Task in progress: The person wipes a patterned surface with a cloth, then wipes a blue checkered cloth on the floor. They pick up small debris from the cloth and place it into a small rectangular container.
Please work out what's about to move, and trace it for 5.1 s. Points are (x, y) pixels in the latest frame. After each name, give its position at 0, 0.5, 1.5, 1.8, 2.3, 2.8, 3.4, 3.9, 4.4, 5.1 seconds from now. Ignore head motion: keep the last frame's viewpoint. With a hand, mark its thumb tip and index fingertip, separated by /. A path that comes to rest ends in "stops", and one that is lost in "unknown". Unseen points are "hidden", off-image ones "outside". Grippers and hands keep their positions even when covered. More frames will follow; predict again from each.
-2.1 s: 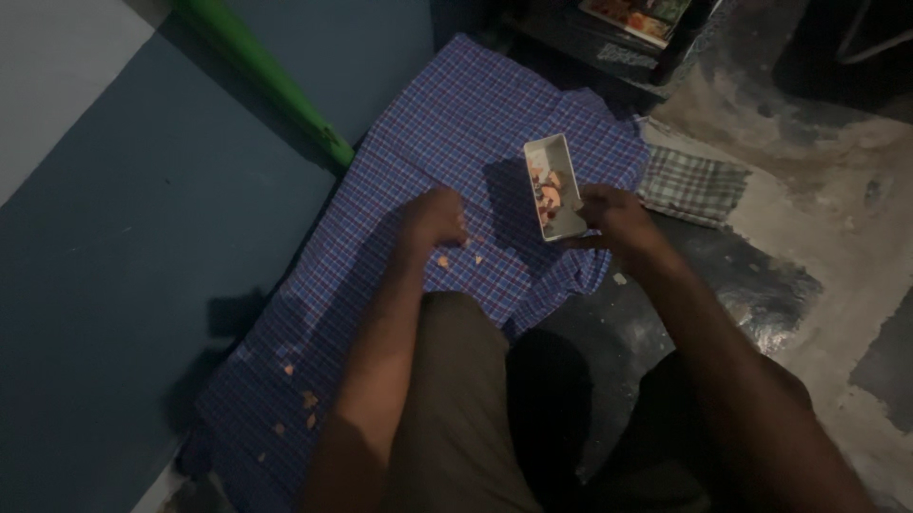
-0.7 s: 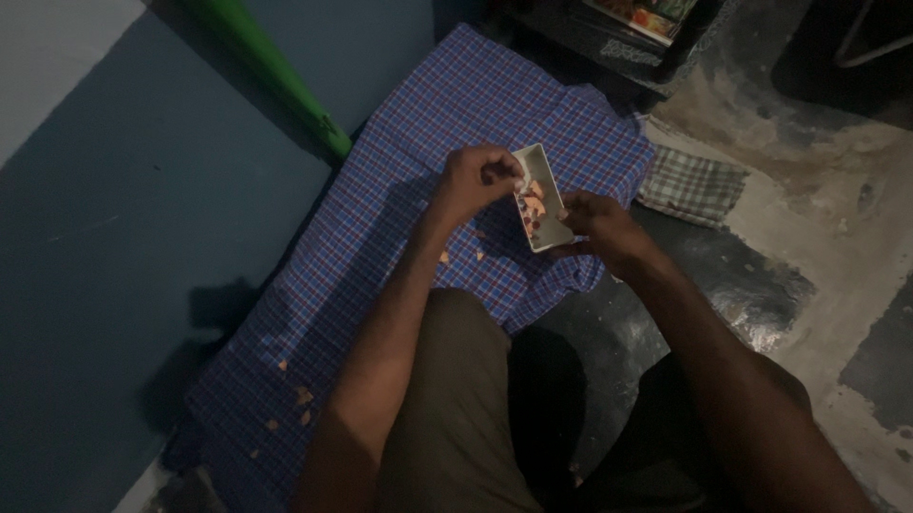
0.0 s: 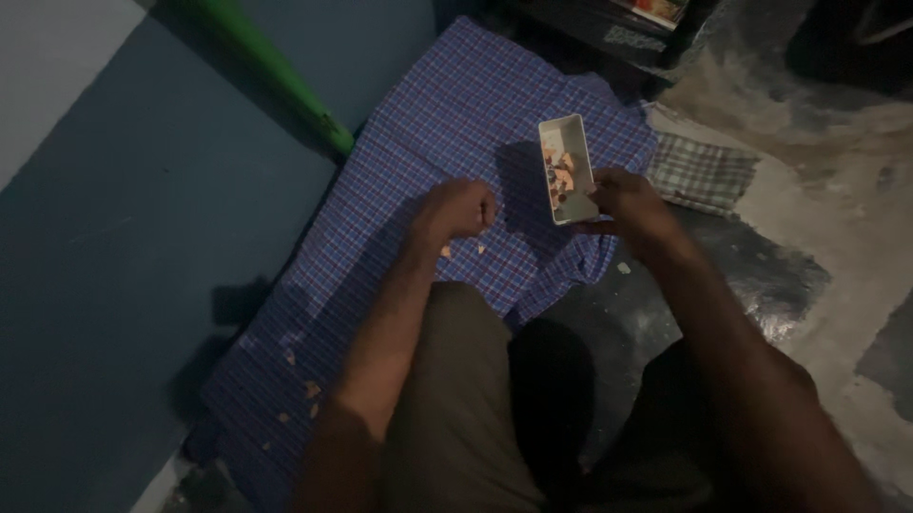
small white rectangular container: (568, 170) (566, 171) (555, 179) (553, 179) (550, 185) (547, 183) (554, 180) (555, 182) (543, 194) (538, 188)
small triangular orange fragment: (481, 248) (481, 248) (481, 248) (481, 248) (481, 248) (481, 248) (486, 215) (491, 182) hidden hidden
tiny orange fragment: hidden hidden (483, 234) (485, 228) (526, 178) hidden hidden hidden hidden hidden
left hand: (482, 225)/(486, 220) (477, 223)/(482, 223) (478, 231)/(480, 228) (477, 227)/(480, 226) (521, 184)/(517, 175) (502, 199)/(493, 198) (475, 239)/(472, 232) (489, 179)/(484, 178) (501, 178)/(504, 169) (443, 254)/(433, 233)
right hand: (591, 187)/(586, 181) (591, 189)/(581, 182) (581, 192)/(577, 185) (580, 194)/(570, 187) (577, 198)/(568, 191) (577, 198)/(567, 189) (580, 193)/(570, 190) (583, 196)/(573, 190) (567, 209)/(557, 202) (566, 201)/(556, 194)

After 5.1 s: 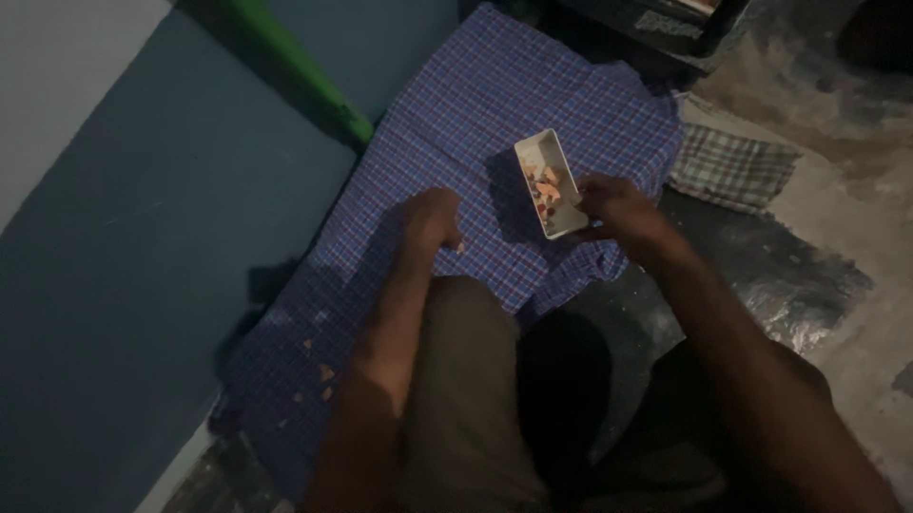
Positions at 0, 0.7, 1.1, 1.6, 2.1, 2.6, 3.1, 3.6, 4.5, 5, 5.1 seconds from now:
small white rectangular container: (551, 184) (549, 193) (541, 198) (551, 183) (570, 208) (471, 331) outside (379, 474) (391, 441) (368, 444) (367, 448)
rounded orange fragment: (459, 247) (498, 194) hidden hidden hidden hidden hidden hidden hidden hidden hidden
left hand: (454, 248)/(445, 226) (497, 197)/(490, 191) (515, 185)/(518, 172) (413, 205)/(408, 202) (554, 225)/(556, 205) (310, 452)/(315, 439) outside (315, 445)/(318, 442) (327, 354)/(333, 353) (345, 351)/(350, 350) (338, 352)/(343, 354)
right hand: (579, 198)/(570, 190) (578, 203)/(567, 199) (563, 208)/(555, 206) (577, 201)/(563, 193) (584, 252)/(586, 237) (469, 382)/(484, 359) outside outside/(387, 488) (392, 482)/(401, 451) (372, 483)/(385, 454) (369, 488)/(383, 458)

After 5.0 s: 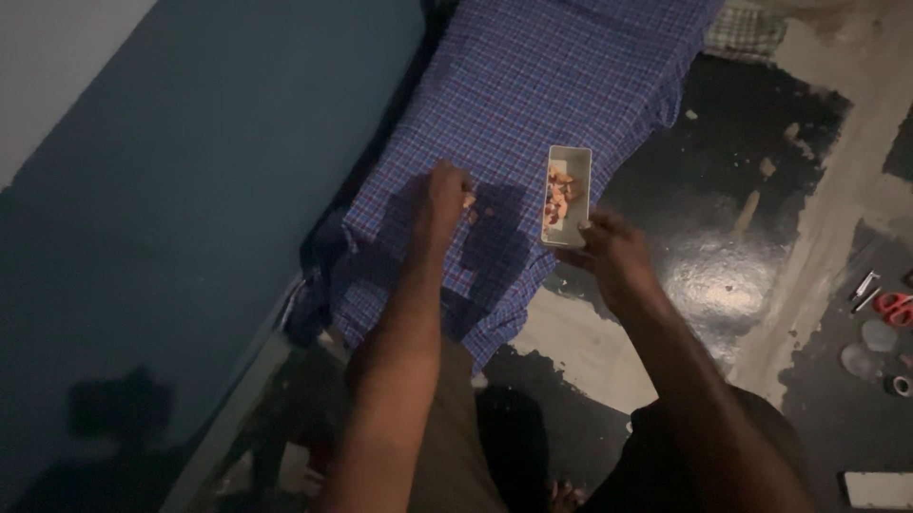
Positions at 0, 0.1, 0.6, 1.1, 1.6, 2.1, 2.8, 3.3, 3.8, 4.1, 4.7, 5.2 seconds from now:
small white rectangular container: (566, 197) (570, 196) (566, 201) (564, 197) (553, 191) (536, 189) (555, 188) (545, 188) (533, 189) (538, 188) (542, 187) (545, 191)
large orange fragment: (468, 200) (468, 200) (468, 200) (468, 199) (467, 171) hidden hidden hidden hidden hidden hidden hidden
small orange fragment: hidden hidden hidden hidden hidden hidden (440, 177) (453, 165) (513, 164) hidden hidden hidden
left hand: (462, 185)/(465, 185) (461, 179)/(465, 183) (453, 175)/(462, 173) (462, 185)/(463, 186) (470, 167)/(469, 159) (500, 169)/(506, 154) (439, 174)/(434, 163) (449, 159)/(446, 159) (530, 168)/(530, 157) (492, 155)/(500, 145) (438, 174)/(437, 173) (448, 180)/(442, 189)
right hand: (588, 221)/(576, 213) (590, 221)/(577, 215) (587, 227)/(577, 218) (587, 226)/(577, 216) (575, 220)/(562, 210) (560, 219)/(544, 208) (579, 218)/(568, 209) (569, 219)/(556, 209) (555, 216)/(541, 210) (563, 217)/(548, 208) (564, 217)/(555, 207) (567, 218)/(556, 210)

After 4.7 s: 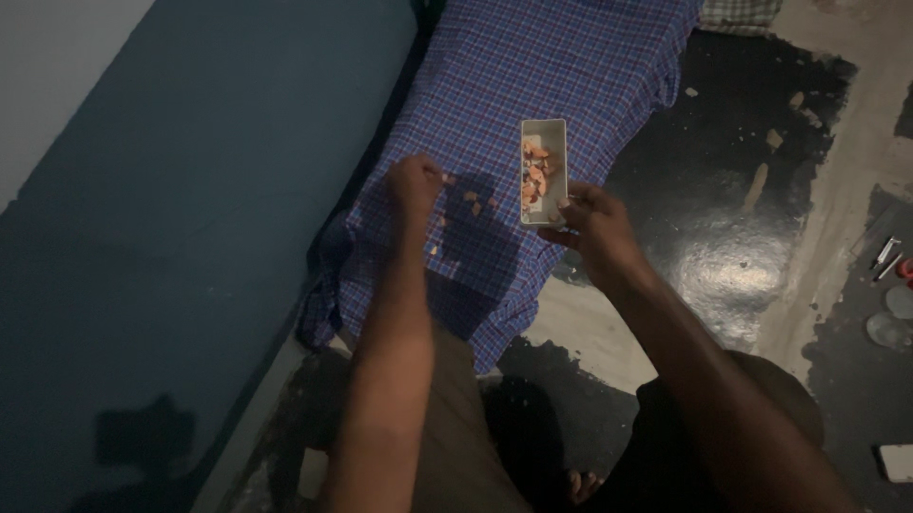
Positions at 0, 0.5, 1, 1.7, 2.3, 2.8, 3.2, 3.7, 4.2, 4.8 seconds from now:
small white rectangular container: (544, 172) (546, 175) (539, 177) (531, 176) (554, 181) (591, 194) (599, 189) (574, 209) stops
small reddish fragment: (494, 202) (494, 202) (494, 202) (494, 202) (493, 202) (492, 202) (509, 184) (563, 182) hidden hidden
left hand: (438, 170)/(437, 169) (449, 174)/(443, 184) (445, 142)/(440, 143) (517, 159)/(521, 145) (479, 191)/(480, 183) (492, 202)/(493, 191) (506, 183)/(507, 175) (561, 186)/(563, 174) (522, 177)/(527, 167) (470, 190)/(466, 185)
right hand: (568, 200)/(558, 192) (570, 201)/(559, 195) (565, 201)/(552, 196) (554, 201)/(541, 196) (579, 209)/(560, 202) (611, 224)/(593, 217) (609, 231)/(601, 215) (591, 243)/(582, 225) stops

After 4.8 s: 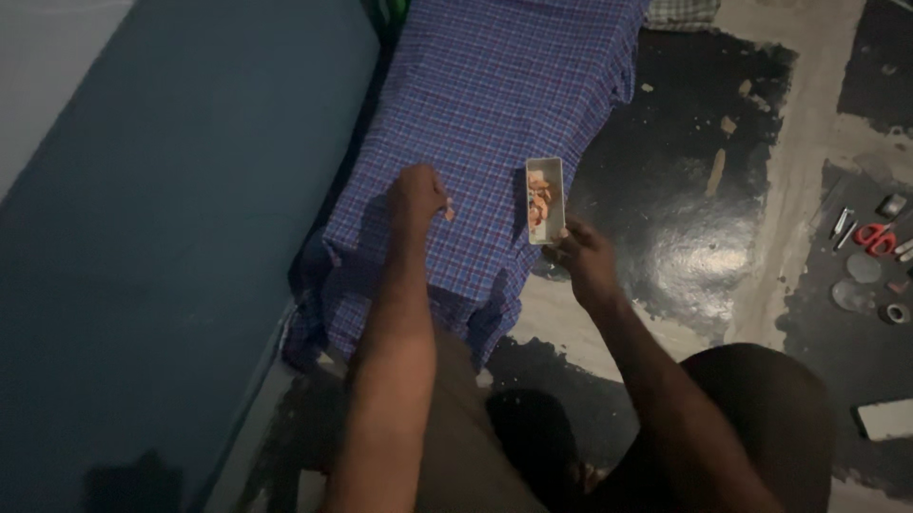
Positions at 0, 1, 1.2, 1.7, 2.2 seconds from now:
left hand: (441, 197)/(437, 193) (446, 184)/(444, 175) (447, 183)/(444, 174) (528, 177)/(530, 167) (441, 180)/(441, 181)

